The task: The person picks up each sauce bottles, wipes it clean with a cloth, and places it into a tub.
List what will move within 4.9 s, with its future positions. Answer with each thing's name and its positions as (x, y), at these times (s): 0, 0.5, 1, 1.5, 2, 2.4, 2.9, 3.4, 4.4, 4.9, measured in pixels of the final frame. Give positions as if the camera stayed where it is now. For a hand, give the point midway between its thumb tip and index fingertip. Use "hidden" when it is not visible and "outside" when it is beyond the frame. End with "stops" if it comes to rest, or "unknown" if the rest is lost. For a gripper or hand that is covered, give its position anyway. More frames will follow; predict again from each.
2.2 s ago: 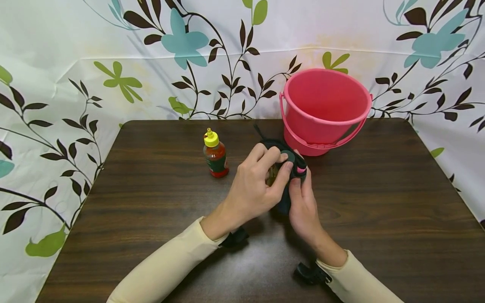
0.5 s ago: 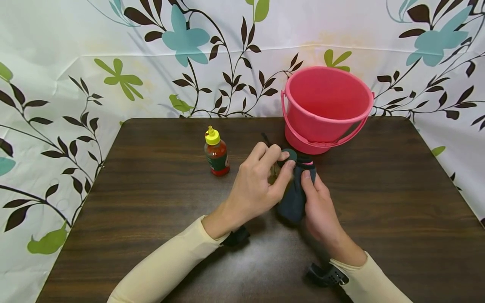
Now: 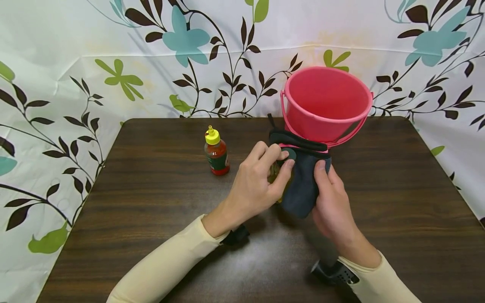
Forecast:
dark grey and pink folded cloth: (303, 177) (316, 157) (319, 158) (316, 165) (307, 175) (298, 173) (296, 174) (294, 178) (290, 198) (297, 188)
right hand: (303, 157) (327, 138) (329, 141) (325, 147) (310, 155) (299, 155) (293, 158) (292, 163) (290, 170) (296, 161)

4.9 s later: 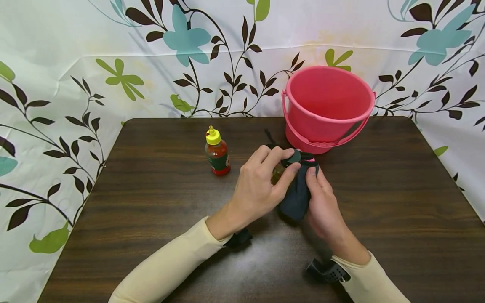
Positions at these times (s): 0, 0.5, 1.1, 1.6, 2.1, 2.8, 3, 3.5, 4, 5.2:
dark grey and pink folded cloth: (298, 189) (305, 175) (317, 154) (316, 158) (318, 160) (315, 169) (306, 177) (297, 177) (296, 177) (291, 199)
right hand: (298, 161) (308, 153) (335, 131) (330, 137) (332, 138) (326, 148) (309, 158) (292, 165) (289, 168) (285, 173)

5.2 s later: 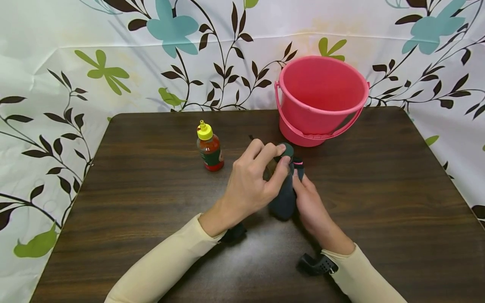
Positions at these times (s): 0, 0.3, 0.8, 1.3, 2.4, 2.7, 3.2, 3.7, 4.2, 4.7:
dark grey and pink folded cloth: (286, 193) (289, 187) (296, 174) (304, 159) (321, 159) (318, 161) (300, 171) (293, 173) (292, 185) (287, 196)
right hand: (280, 167) (281, 163) (292, 155) (314, 141) (332, 142) (327, 146) (299, 149) (288, 157) (284, 165) (279, 175)

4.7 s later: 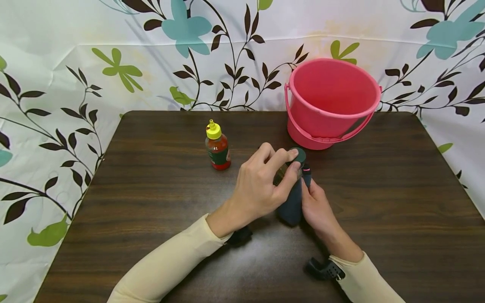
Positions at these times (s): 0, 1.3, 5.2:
dark grey and pink folded cloth: (293, 199) (318, 168) hidden
right hand: (286, 177) (324, 146) unknown

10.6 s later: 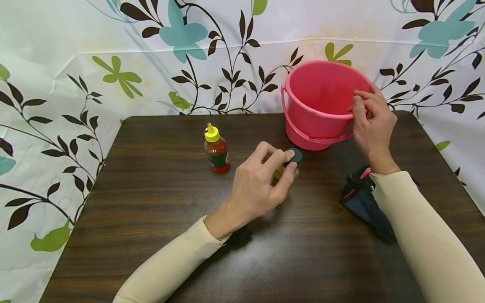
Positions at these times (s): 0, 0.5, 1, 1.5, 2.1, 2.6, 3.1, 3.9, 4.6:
yellow oil bottle with dark green cap: (283, 174) (283, 175) (282, 171) (281, 138) (284, 105) (288, 98) (292, 89) (305, 71) (315, 63)
left hand: (285, 162) (286, 164) (283, 152) (281, 103) (284, 55) (292, 46) (295, 34) (303, 11) (312, 4)

